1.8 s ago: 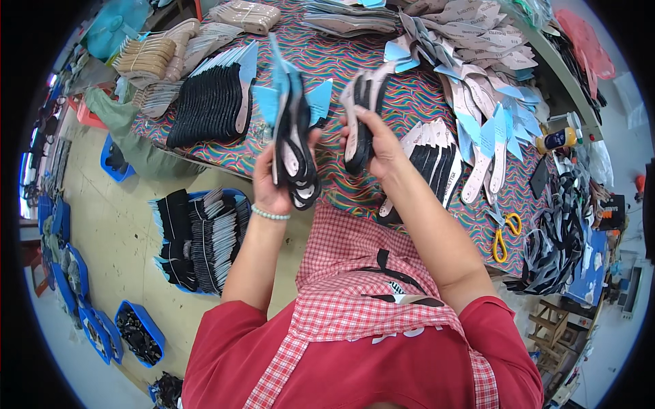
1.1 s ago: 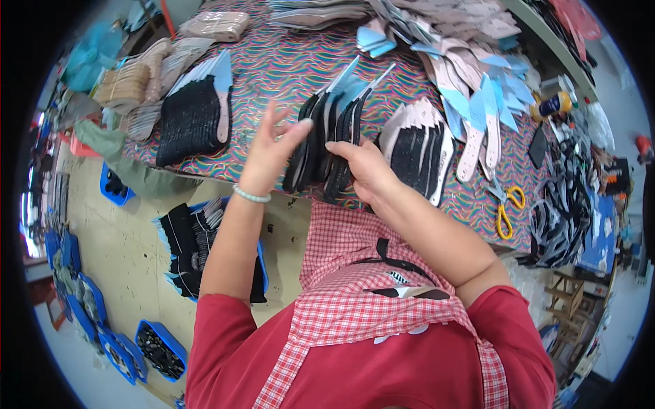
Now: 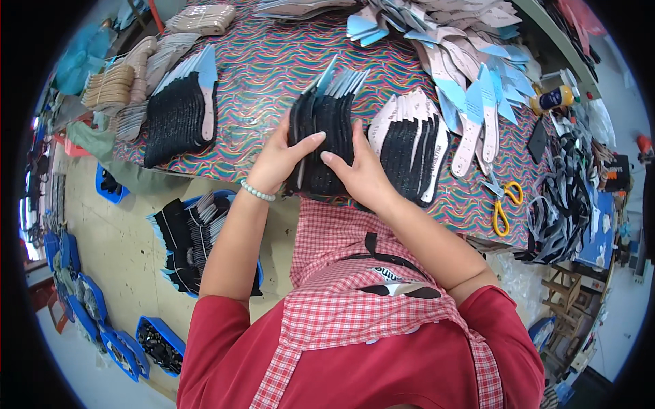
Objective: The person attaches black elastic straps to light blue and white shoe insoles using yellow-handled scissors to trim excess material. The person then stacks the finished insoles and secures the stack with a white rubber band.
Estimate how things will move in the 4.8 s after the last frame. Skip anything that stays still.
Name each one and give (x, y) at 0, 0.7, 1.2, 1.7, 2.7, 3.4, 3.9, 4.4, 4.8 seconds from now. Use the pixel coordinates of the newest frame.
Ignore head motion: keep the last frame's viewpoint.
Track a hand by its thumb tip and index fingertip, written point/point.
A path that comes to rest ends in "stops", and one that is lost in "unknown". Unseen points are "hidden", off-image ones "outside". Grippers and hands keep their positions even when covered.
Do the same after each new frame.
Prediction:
bunch of black-strapped insoles with blue tips: (310, 133) (326, 151) (352, 134) (342, 120) (321, 146) (237, 98) (249, 101) (332, 118) (323, 123)
small bunch of black-strapped insoles: (340, 135) (356, 153) (378, 142) (388, 120) (349, 147) (262, 88) (276, 93) (359, 123) (361, 128)
stack of black-strapped insoles with pale tips: (409, 148) (401, 161) (415, 156) (446, 122) (387, 147) (290, 79) (307, 83) (393, 126) (407, 134)
large stack of black-strapped insoles with blue tips: (181, 112) (181, 112) (181, 112) (181, 112) (181, 112) (181, 112) (203, 109) (275, 119) (261, 123)
left hand: (323, 137)/(305, 111) (333, 144)/(333, 139) (377, 145)/(355, 102) (344, 178)/(324, 118) (322, 153)/(289, 123) (211, 95)/(195, 84) (188, 115)/(179, 114) (244, 129)/(230, 115) (208, 146)/(188, 132)
right hand: (326, 154)/(359, 120) (413, 166)/(414, 159) (408, 160)/(414, 144) (391, 177)/(398, 157) (379, 169)/(392, 143) (281, 87)/(293, 66) (304, 87)/(314, 71) (410, 149)/(436, 127) (529, 228)/(528, 226)

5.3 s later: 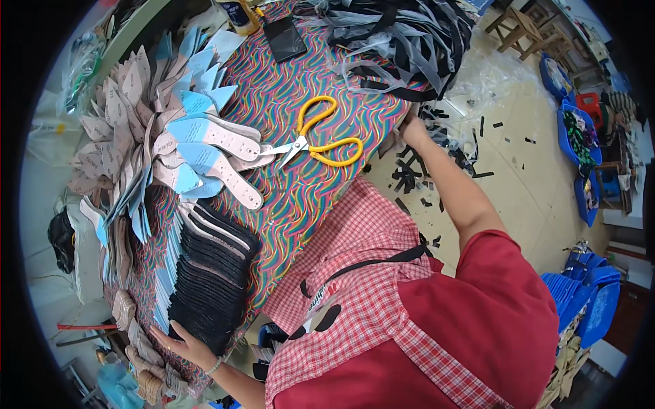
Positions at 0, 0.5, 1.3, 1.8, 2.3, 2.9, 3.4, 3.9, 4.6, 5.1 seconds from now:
white rubber band: hidden hidden (394, 89) (250, 75) (246, 68) (245, 27) (263, 73) (263, 73) (261, 38) (259, 59)
white rubber band: hidden hidden (392, 90) (240, 84) (240, 84) (240, 84) (240, 84) (240, 84) (258, 46) (254, 69)
spare white rubber bands: hidden hidden (392, 90) (240, 84) (240, 84) (240, 84) (240, 84) (240, 84) (262, 44) (262, 64)
left hand: (170, 323)/(150, 325) (192, 352)/(174, 353) (198, 349)/(181, 348) (217, 371)/(201, 373) (213, 368)/(196, 368) (210, 362)/(192, 361) (216, 362)/(198, 360) (216, 358)/(196, 355) (226, 336)/(204, 327) (247, 317)/(228, 303)
right hand: (399, 127)/(394, 114) (422, 118)/(417, 112) (408, 73)/(397, 74) (277, 66)/(278, 64) (242, 48)/(251, 43) (238, 17)/(231, 14) (254, 46)/(248, 47) (252, 43)/(258, 40) (244, 22)/(250, 25) (239, 34)/(242, 35)

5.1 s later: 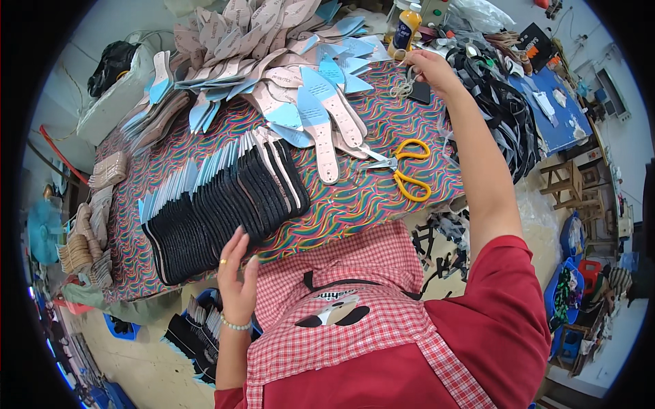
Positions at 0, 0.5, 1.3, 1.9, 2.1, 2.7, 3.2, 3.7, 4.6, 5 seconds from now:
stack of black-strapped insoles with pale tips: (270, 178) (270, 178) (270, 178) (270, 178) (270, 178) (270, 178) (270, 178) (270, 178) (270, 178) (256, 190)
white rubber band: (403, 84) (332, 158) (351, 184) (357, 186) (364, 186) (346, 210) (291, 232) (231, 266) (233, 252) (225, 244)
white rubber band: (401, 89) (386, 109) (393, 83) (398, 175) (403, 169) (348, 209) (297, 233) (228, 270) (231, 257) (223, 245)
left hand: (254, 260)/(247, 237) (336, 151)/(343, 135) (328, 185)/(335, 178) (348, 173)/(347, 169) (359, 181)/(359, 175) (355, 227)/(352, 188) (240, 225)/(227, 210) (177, 271)/(155, 266) (164, 276)/(161, 263) (167, 273)/(153, 246)
right hand: (407, 57)/(405, 59) (349, 139)/(346, 144) (392, 91)/(391, 88) (400, 166)/(400, 166) (401, 165)/(400, 163) (355, 209)/(351, 200) (360, 206)/(360, 200) (290, 216)/(305, 183) (305, 194)/(290, 188) (306, 191)/(279, 167)

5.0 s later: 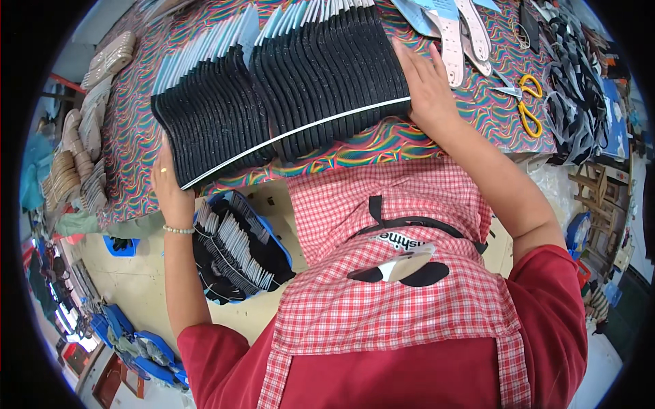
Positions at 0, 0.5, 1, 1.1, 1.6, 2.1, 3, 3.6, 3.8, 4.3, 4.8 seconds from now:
bunch of black-strapped insoles with blue tips: (287, 87) (261, 101) (261, 101) (278, 101) (322, 185) (297, 101) (322, 105) (304, 105) (331, 120) (344, 146) (283, 247)
small bunch of black-strapped insoles: (323, 77) (296, 84) (296, 84) (311, 87) (342, 173) (346, 87) (370, 83) (334, 91) (357, 106) (369, 134) (286, 243)
stack of black-strapped insoles with pale tips: (370, 61) (344, 62) (344, 62) (358, 68) (380, 167) (424, 89) (438, 63) (381, 78) (396, 95) (410, 127) (292, 251)
large stack of black-strapped insoles with blue tips: (210, 107) (191, 128) (191, 128) (208, 135) (282, 214) (226, 161) (218, 185) (257, 176) (298, 195) (308, 202) (284, 306)
white rubber band: (292, 132) (257, 94) (272, 92) (272, 92) (353, 156) (332, 124) (256, 79) (267, 106) (292, 133) (309, 139) (261, 271)
white rubber band: (292, 133) (263, 91) hidden hidden hidden hidden hidden hidden hidden hidden hidden
left hand: (181, 176)/(165, 139) (171, 153)/(172, 114) (158, 124)/(168, 118) (193, 127)/(183, 119) (299, 221)/(289, 193) (272, 191)/(230, 161) (198, 172)/(169, 141) (227, 169)/(212, 164) (280, 189)/(243, 194) (307, 202)/(250, 198) (280, 298)/(257, 287)
right hand: (414, 85)/(396, 45) (387, 61)/(383, 54) (446, 41)/(416, 33) (446, 31)/(430, 33) (422, 54)/(415, 30) (420, 47)/(405, 11) (416, 41)/(397, 7) (360, 53)/(363, 48) (376, 49)/(364, 44) (391, 33)/(380, 37) (291, 179)/(272, 158)

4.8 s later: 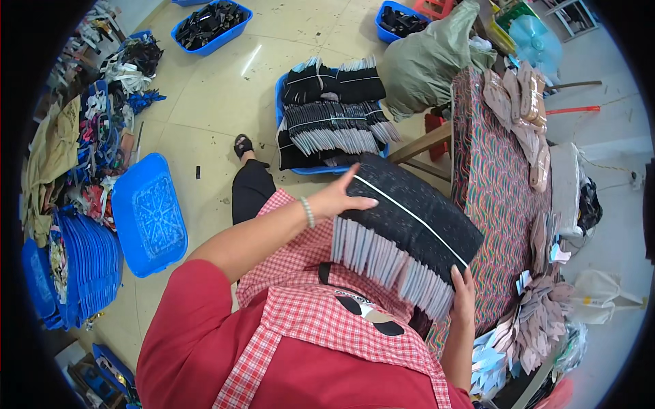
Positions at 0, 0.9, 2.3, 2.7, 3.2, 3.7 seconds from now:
bunch of black-strapped insoles with blue tips: (411, 237) (336, 92) hidden hidden hidden hidden
small bunch of black-strapped insoles: (429, 252) (350, 89) hidden hidden hidden hidden
stack of black-strapped insoles with pale tips: (450, 270) (363, 86) hidden hidden hidden hidden
large stack of black-strapped insoles with blue tips: (374, 210) (302, 87) hidden hidden hidden hidden
white rubber band: (413, 216) (325, 71) hidden hidden hidden hidden
left hand: (374, 206)/(362, 171) (295, 80)/(284, 79) (455, 311)/(475, 306) (461, 308)/(473, 301) stops
right hand: (454, 271)/(456, 258) (357, 79)/(361, 77) (403, 384)/(413, 383) (407, 380)/(414, 380) (413, 399)/(417, 399) outside

